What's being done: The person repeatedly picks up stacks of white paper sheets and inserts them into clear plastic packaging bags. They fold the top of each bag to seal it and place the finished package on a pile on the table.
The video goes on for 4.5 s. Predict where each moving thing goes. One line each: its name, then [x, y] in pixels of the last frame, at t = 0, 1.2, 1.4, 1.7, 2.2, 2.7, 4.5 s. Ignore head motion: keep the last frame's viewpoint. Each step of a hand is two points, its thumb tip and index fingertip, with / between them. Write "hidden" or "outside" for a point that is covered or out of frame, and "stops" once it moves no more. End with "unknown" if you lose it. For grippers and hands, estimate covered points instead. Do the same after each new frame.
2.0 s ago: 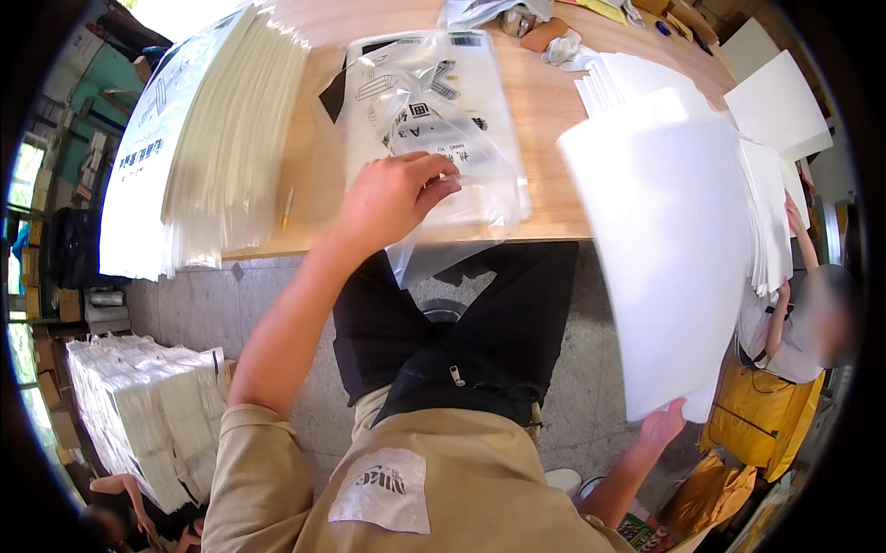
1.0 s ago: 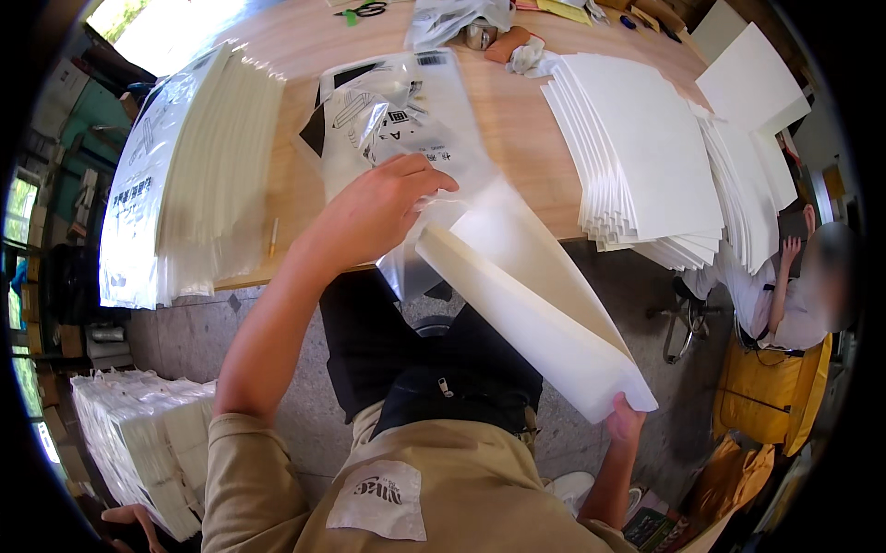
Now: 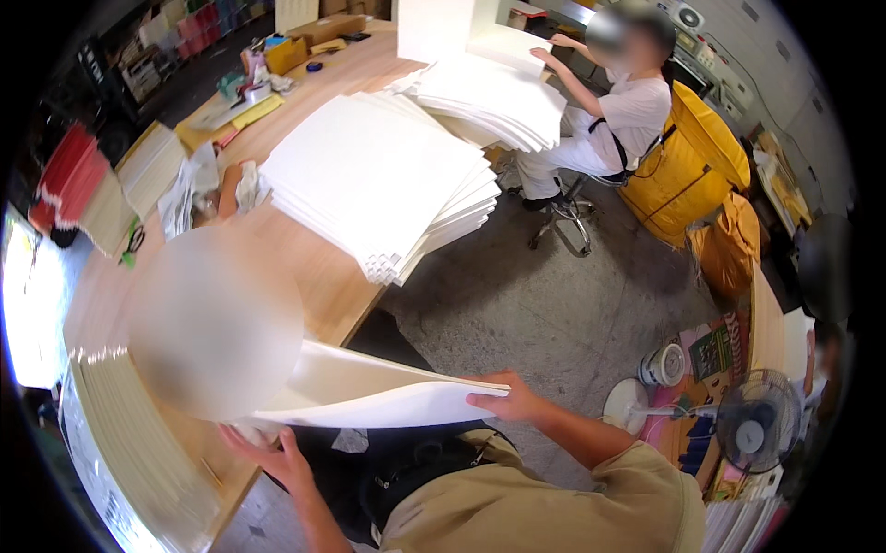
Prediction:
stack of white paper sheets: [367, 390] [336, 385] [337, 377] [342, 379] [339, 378] [337, 377] [332, 382]
clear printed plastic bag: hidden [214, 339] [214, 350] [220, 351] [224, 359] [231, 358] [227, 333]
left hand: [278, 426]/[225, 419] [247, 425]/[235, 417] [248, 436]/[236, 427] [234, 441]/[232, 437] [253, 443]/[244, 431] [268, 443]/[254, 428] [274, 332]/[272, 332]
right hand: [468, 399]/[457, 380] [442, 403]/[431, 383] [444, 400]/[433, 377] [443, 402]/[430, 378] [444, 406]/[430, 383] [439, 406]/[427, 383] [433, 414]/[417, 392]

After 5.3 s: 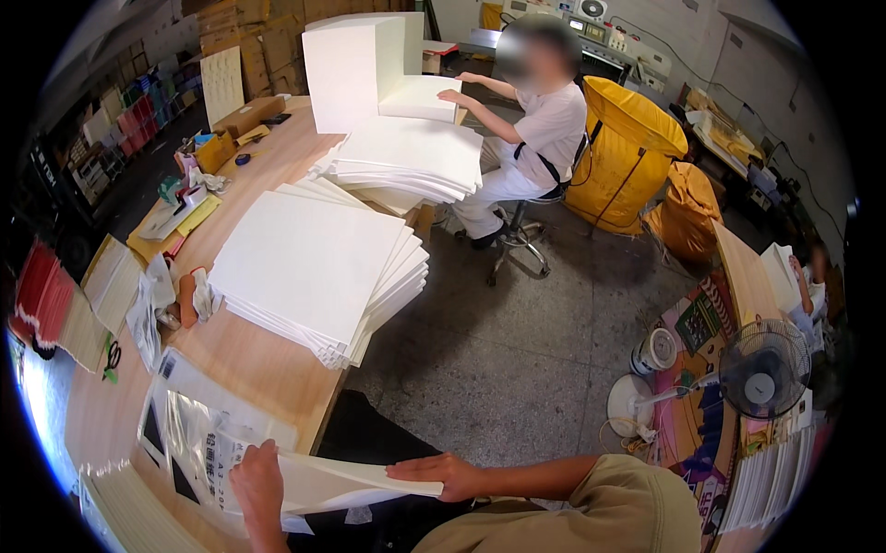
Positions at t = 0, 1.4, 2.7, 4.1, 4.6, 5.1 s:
stack of white paper sheets: [318, 482] [292, 465] [320, 439] [271, 447] [272, 455] [263, 448]
clear printed plastic bag: [215, 453] [210, 448] [239, 449] [228, 460] [231, 462] [226, 453]
left hand: [272, 452]/[270, 447] [283, 500]/[228, 497] [307, 506]/[304, 502] [354, 488]/[348, 475] [334, 469]/[311, 457] [330, 439]/[325, 436]
right hand: [416, 488]/[392, 474] [397, 477]/[380, 457] [421, 461]/[418, 450] [378, 462]/[363, 444] [375, 468]/[364, 452] [370, 469]/[359, 455]

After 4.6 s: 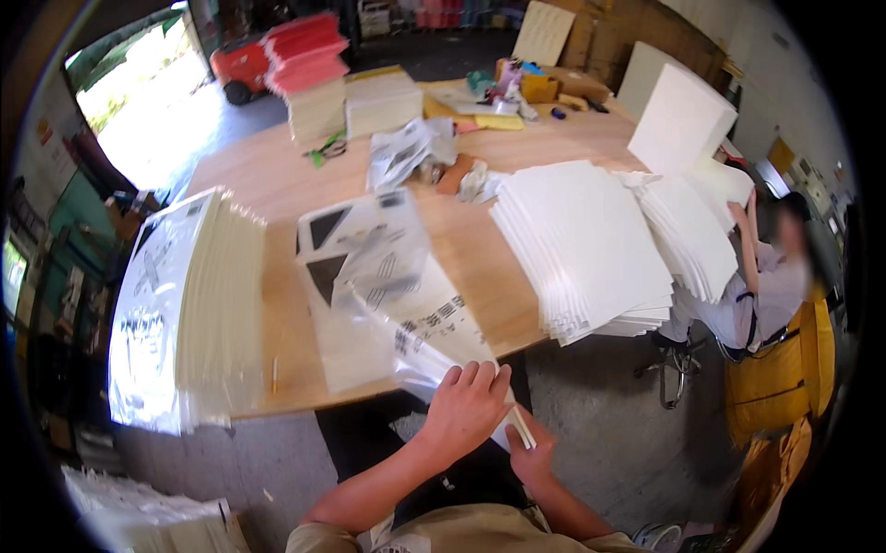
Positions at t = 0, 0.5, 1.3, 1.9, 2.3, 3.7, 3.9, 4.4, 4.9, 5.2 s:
stack of white paper sheets: [440, 346] [442, 334] [442, 334] [443, 314] [434, 315] [417, 322] [411, 320] [317, 256] [158, 312] [165, 307]
clear printed plastic bag: [408, 321] [413, 311] [422, 322] [439, 315] [437, 323] [422, 338] [417, 337] [323, 271] [158, 327] [166, 320]
left hand: [504, 403]/[499, 380] [524, 380]/[524, 375] [535, 428]/[549, 402] [498, 463]/[484, 421] [418, 400]/[420, 382] [413, 447]/[410, 427] [375, 409]/[381, 397] [289, 378]/[260, 344] [103, 362]/[100, 352] [116, 362]/[113, 352]
right hand: [508, 426]/[515, 408] [504, 423]/[511, 407] [500, 410]/[501, 400] [490, 376]/[489, 367] [473, 372]/[484, 363] [474, 370]/[470, 357] [471, 371]/[469, 357] [406, 343]/[416, 313] [212, 482]/[197, 462] [235, 377]/[232, 371]

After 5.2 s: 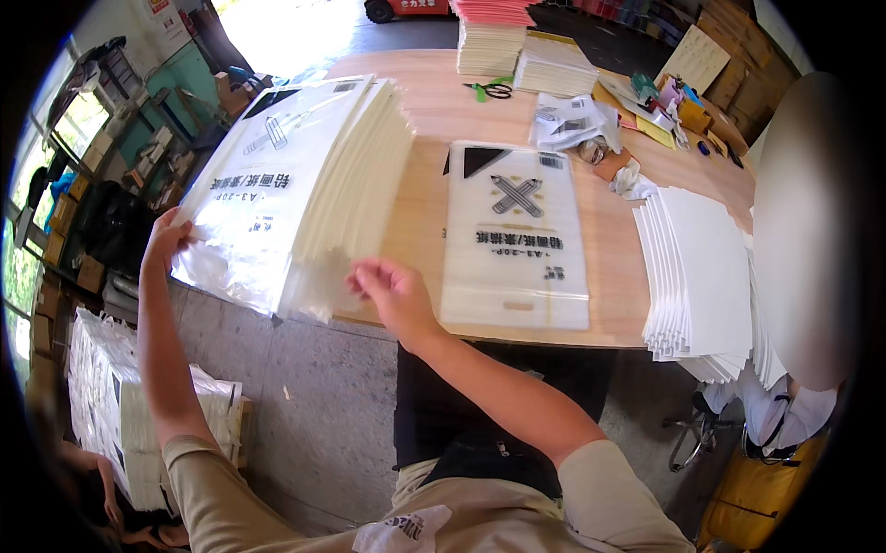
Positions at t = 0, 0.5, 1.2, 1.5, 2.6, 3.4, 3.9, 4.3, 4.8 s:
stack of white paper sheets: [270, 180] [278, 177] [281, 158] stops
clear printed plastic bag: [266, 194] [271, 185] [315, 167] stops
clear printed plastic bag: [516, 235] [516, 235] [516, 235] [516, 235] [530, 246] [531, 242] [539, 245] [551, 263] [557, 273]
left hand: [190, 221]/[190, 210] [204, 208]/[205, 212] [168, 191]/[158, 183] [522, 350]/[526, 318] [538, 305]/[522, 301] [529, 284]/[521, 258] [527, 257]/[522, 255] [557, 285]/[550, 281] [564, 306]/[556, 306]
right hand: [358, 274]/[351, 266] [284, 225]/[339, 190] [402, 302]/[418, 250] [556, 348]/[565, 329] [565, 345]/[573, 332] [552, 305]/[547, 312] [561, 309]/[557, 314] [570, 347]/[576, 331] [577, 331]/[585, 305]

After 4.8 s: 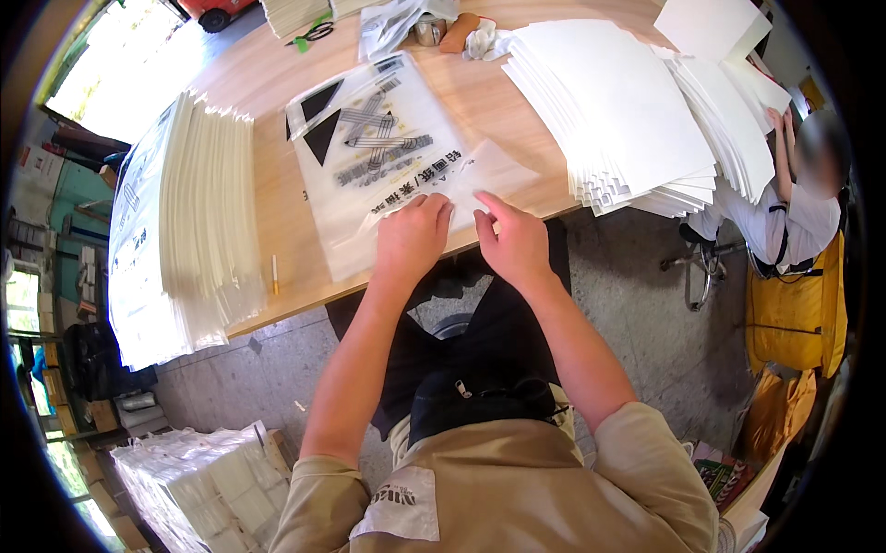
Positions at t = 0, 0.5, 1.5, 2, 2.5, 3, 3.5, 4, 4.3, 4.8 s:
clear printed plastic bag: [408, 177] [414, 186] [449, 196] [430, 183] [432, 183] [411, 162] [416, 167] [404, 138] [412, 140] [406, 169]
left hand: [447, 206]/[439, 211] [396, 163]/[395, 165] [540, 285]/[550, 270] [521, 304]/[535, 283] [500, 288]/[505, 278] [466, 258]/[469, 252] [461, 229]/[462, 224] [435, 204]/[433, 199] [421, 200]/[419, 197] [460, 279]/[450, 249]
right hand: [481, 226]/[477, 193] [513, 254]/[502, 236] [476, 219]/[463, 209] [495, 230]/[484, 217] [378, 144]/[378, 128] [360, 125]/[361, 108] [371, 135]/[372, 115] [380, 149]/[382, 126] [423, 239]/[414, 212] [647, 195]/[637, 203]

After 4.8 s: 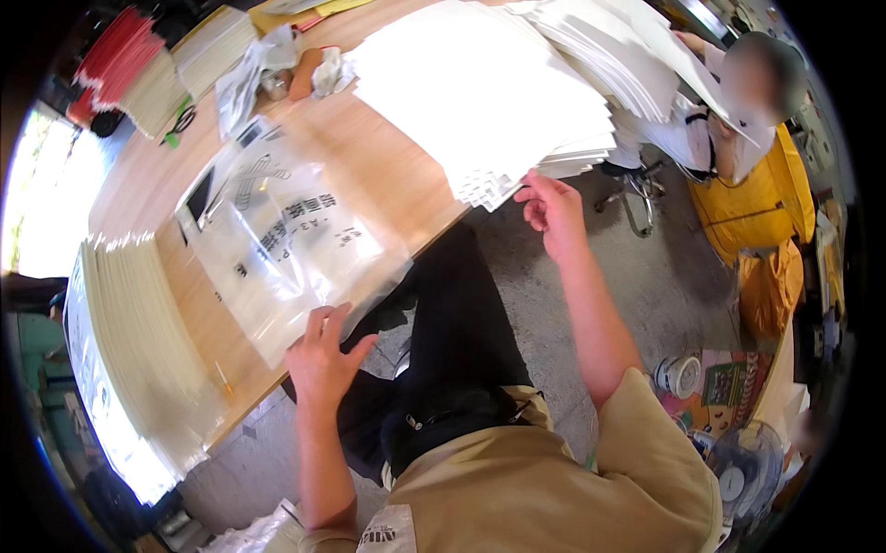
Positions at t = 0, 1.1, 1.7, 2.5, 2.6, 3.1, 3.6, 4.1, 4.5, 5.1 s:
stack of white paper sheets: [471, 90] [490, 175] [500, 176] [429, 180] [417, 188] [401, 196] [394, 185] [360, 186] [503, 122] [528, 310]
left hand: [369, 335]/[347, 312] [447, 199]/[444, 188] [436, 189]/[433, 181] [429, 197]/[419, 184] [418, 201]/[411, 187] [395, 212]/[395, 196] [377, 209]/[369, 189] [360, 226]/[349, 206] [334, 336]/[289, 295] [338, 273]/[320, 285]
right hand: [533, 173]/[526, 184] [619, 211]/[591, 198] [608, 208]/[608, 188] [548, 290]/[494, 285] [542, 286]/[484, 280] [507, 322]/[466, 287] [485, 304]/[470, 276] [479, 297]/[469, 275] [619, 242]/[617, 208] [668, 336]/[658, 315]

